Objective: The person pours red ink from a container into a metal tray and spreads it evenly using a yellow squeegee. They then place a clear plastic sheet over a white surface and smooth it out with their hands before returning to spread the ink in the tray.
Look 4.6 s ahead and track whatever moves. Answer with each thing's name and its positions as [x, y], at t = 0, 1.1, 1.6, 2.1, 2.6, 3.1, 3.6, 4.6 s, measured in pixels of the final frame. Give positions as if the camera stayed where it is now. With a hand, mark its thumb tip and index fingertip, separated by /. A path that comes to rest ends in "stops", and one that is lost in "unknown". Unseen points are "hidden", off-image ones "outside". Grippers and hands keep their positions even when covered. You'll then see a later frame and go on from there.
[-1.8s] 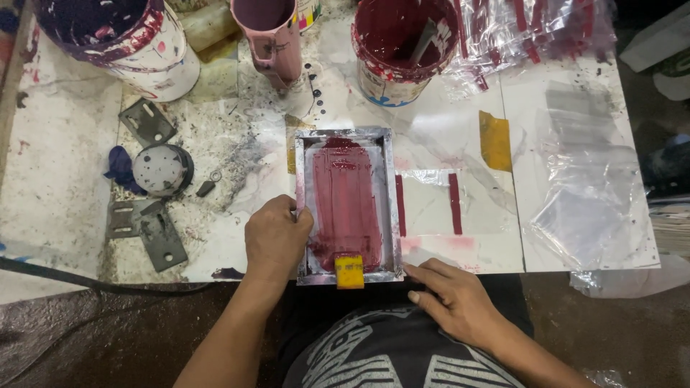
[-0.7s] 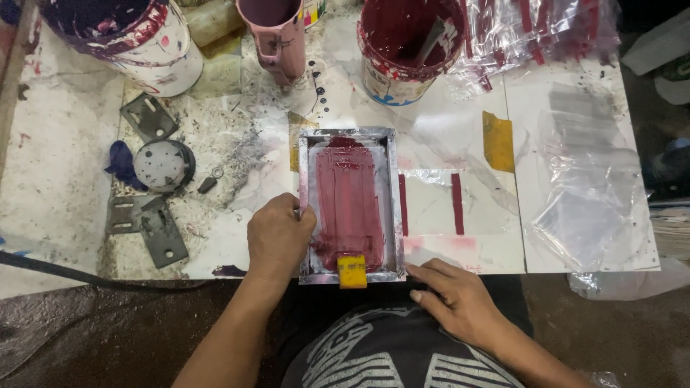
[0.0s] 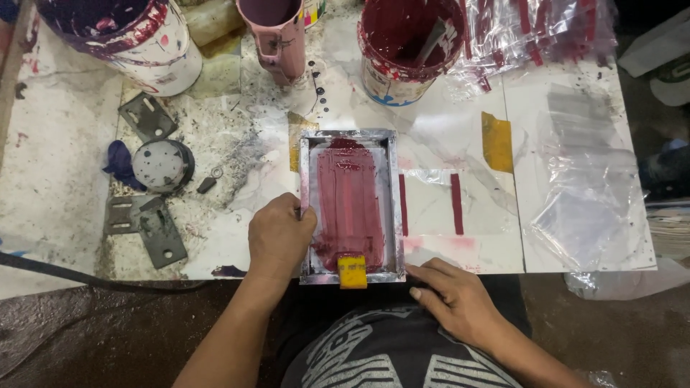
yellow squeegee: [353, 272] [353, 272] [353, 272] [345, 257] [354, 190] [348, 170] [361, 170] [343, 215]
left hand: [307, 211]/[299, 216] [312, 212]/[297, 202] [320, 243]/[311, 209] [331, 273]/[311, 205] [327, 283]/[309, 212] stops
right hand: [415, 290]/[405, 265] [408, 287]/[401, 257] [379, 290]/[377, 256] [353, 261]/[351, 256] [360, 195]/[358, 192] [344, 171]/[352, 172] [360, 175]/[370, 169] [348, 219]/[352, 219]

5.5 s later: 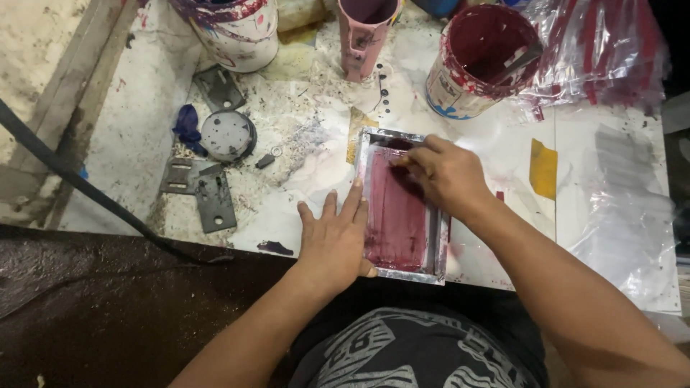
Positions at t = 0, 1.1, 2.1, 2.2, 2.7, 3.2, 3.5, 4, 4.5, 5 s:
yellow squeegee: [399, 162] [399, 257] [394, 162] [393, 190] [407, 189] [398, 164] [399, 164] [397, 165] [393, 258] [397, 267]
left hand: [370, 274]/[362, 204] [371, 273]/[364, 202] [371, 273]/[362, 204] [370, 273]/[362, 203] [371, 274]/[363, 204] [371, 273]/[363, 203] [371, 275]/[363, 204] [370, 273]/[363, 203] [376, 272]/[364, 198] [368, 246]/[363, 199]
right hand: [406, 166]/[407, 159] [405, 260]/[409, 260] [402, 167]/[406, 164] [400, 191]/[407, 190] [413, 196]/[406, 190] [402, 168]/[406, 161] [405, 165]/[406, 162] [402, 166]/[405, 164] [398, 268]/[400, 268] [469, 273]/[473, 250]

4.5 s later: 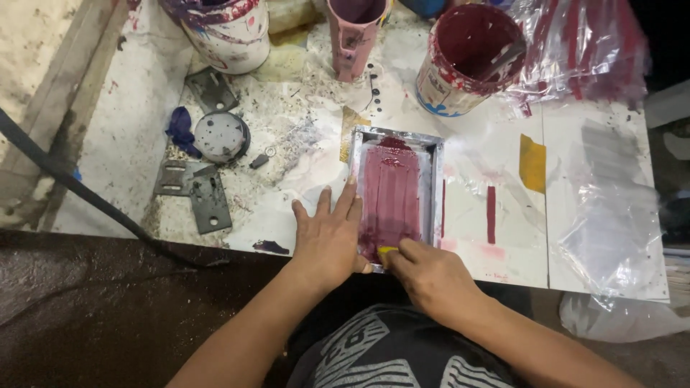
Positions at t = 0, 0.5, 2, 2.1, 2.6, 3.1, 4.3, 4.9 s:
metal screen-printing frame with red ink: [394, 198] [394, 198] [327, 177] [292, 162] [241, 149] [248, 154] [243, 150] [243, 150]
yellow squeegee: [387, 254] [391, 262] [320, 255] [292, 239] [241, 215] [244, 212] stops
left hand: [371, 268]/[357, 196] [362, 242]/[357, 197] [290, 182]/[280, 179] [252, 165]/[245, 172] [187, 147]/[181, 156] [202, 149]/[194, 160] [356, 200]/[352, 203] [403, 192]/[400, 189]
right hand: [392, 263]/[395, 263] [462, 266]/[465, 244] [529, 252]/[530, 236] [528, 254]/[529, 238] [529, 253]/[534, 236] [533, 251]/[538, 234] [539, 228]/[535, 228] [537, 224]/[542, 213]

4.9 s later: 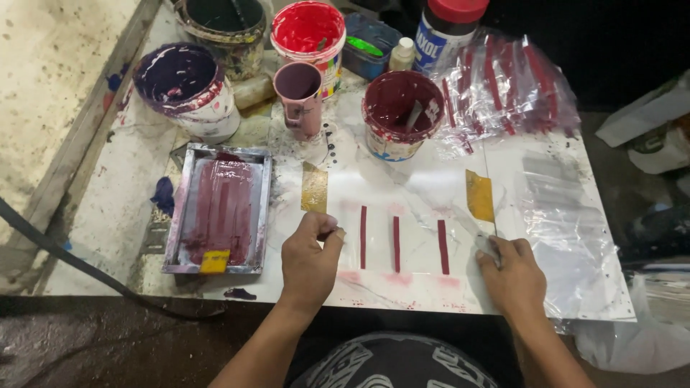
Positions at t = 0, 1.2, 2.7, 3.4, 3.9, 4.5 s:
clear plastic sheet with red stripes: [397, 244] [459, 226] [513, 69] [499, 82] stops
left hand: [338, 233]/[335, 231] [407, 170]/[405, 162] [476, 74]/[459, 75] [537, 188]/[542, 173] [568, 252]/[558, 241] [546, 237]/[540, 241]
right hand: [484, 251]/[493, 240] [566, 247]/[561, 264] [602, 50]/[587, 43] [576, 208]/[579, 184] [566, 252]/[563, 243] [563, 245]/[565, 237]

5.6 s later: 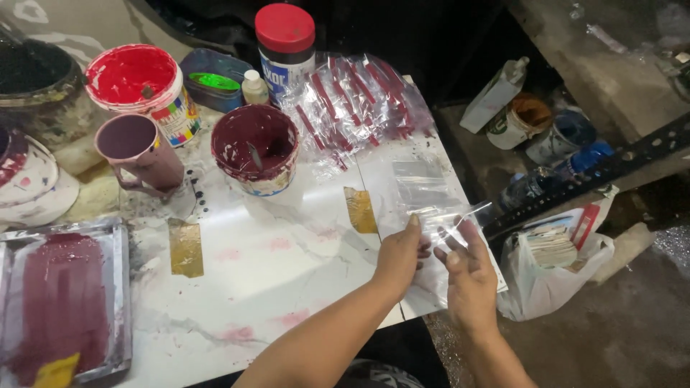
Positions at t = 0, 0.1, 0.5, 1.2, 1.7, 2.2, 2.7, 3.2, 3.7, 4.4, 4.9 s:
blank clear plastic sheet: [440, 228] [445, 229] [444, 242] [352, 244] [296, 282] stops
left hand: [414, 215]/[432, 242] [420, 209]/[440, 234] [441, 205]/[435, 204] [272, 226]/[264, 226] [197, 312]/[178, 290] [193, 322]/[202, 290] [193, 320]/[197, 288] [195, 318]/[200, 287] [189, 315]/[194, 284] [193, 317]/[197, 288] [276, 312]/[253, 275]
right hand: [454, 257]/[465, 222] [456, 260]/[466, 226] [464, 279]/[465, 248] [432, 270]/[433, 260] [378, 276]/[379, 254] [380, 274]/[375, 259] [373, 269]/[371, 255] [374, 269]/[372, 254] [379, 271]/[375, 256] [382, 269]/[379, 255] [331, 294]/[335, 258]

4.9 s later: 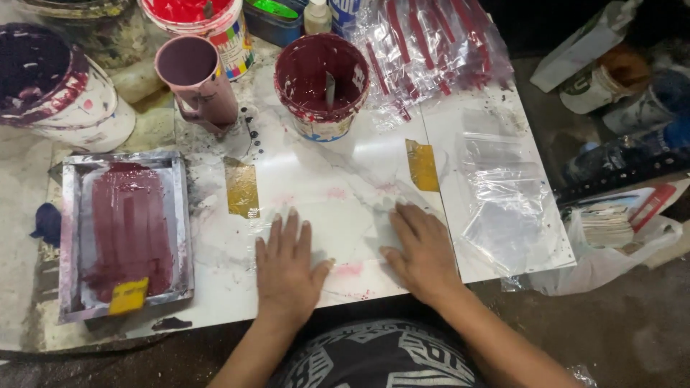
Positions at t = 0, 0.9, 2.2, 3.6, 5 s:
left hand: [329, 261]/[307, 221] [309, 263]/[262, 231] [323, 266]/[271, 226] [344, 270]/[305, 226] [265, 269]/[236, 246]
right hand: [386, 248]/[393, 212] [393, 245]/[408, 212] [394, 255]/[409, 211] [353, 264]/[363, 217] [418, 278]/[425, 240]

